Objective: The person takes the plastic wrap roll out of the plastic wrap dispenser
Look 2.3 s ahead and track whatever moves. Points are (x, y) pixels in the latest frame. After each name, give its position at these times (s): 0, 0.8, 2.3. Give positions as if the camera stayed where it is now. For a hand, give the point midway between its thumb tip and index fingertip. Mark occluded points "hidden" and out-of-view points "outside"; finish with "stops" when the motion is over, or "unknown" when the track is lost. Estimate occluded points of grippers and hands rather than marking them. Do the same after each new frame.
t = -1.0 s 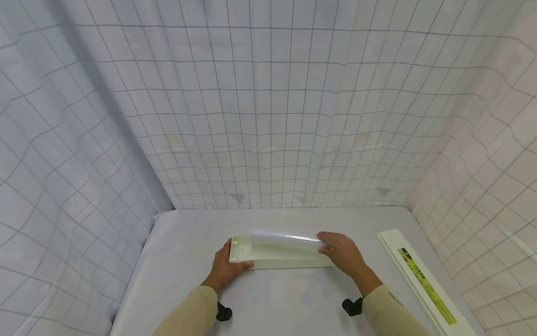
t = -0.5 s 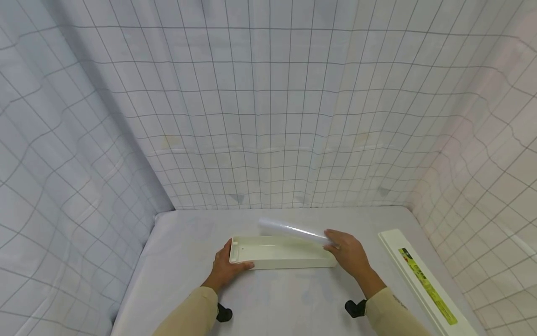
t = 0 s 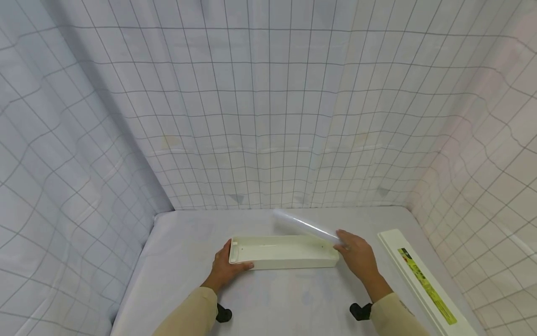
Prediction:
clear plastic wrap roll: (312, 228) (334, 228) (348, 242)
right hand: (327, 239) (347, 245) (360, 259)

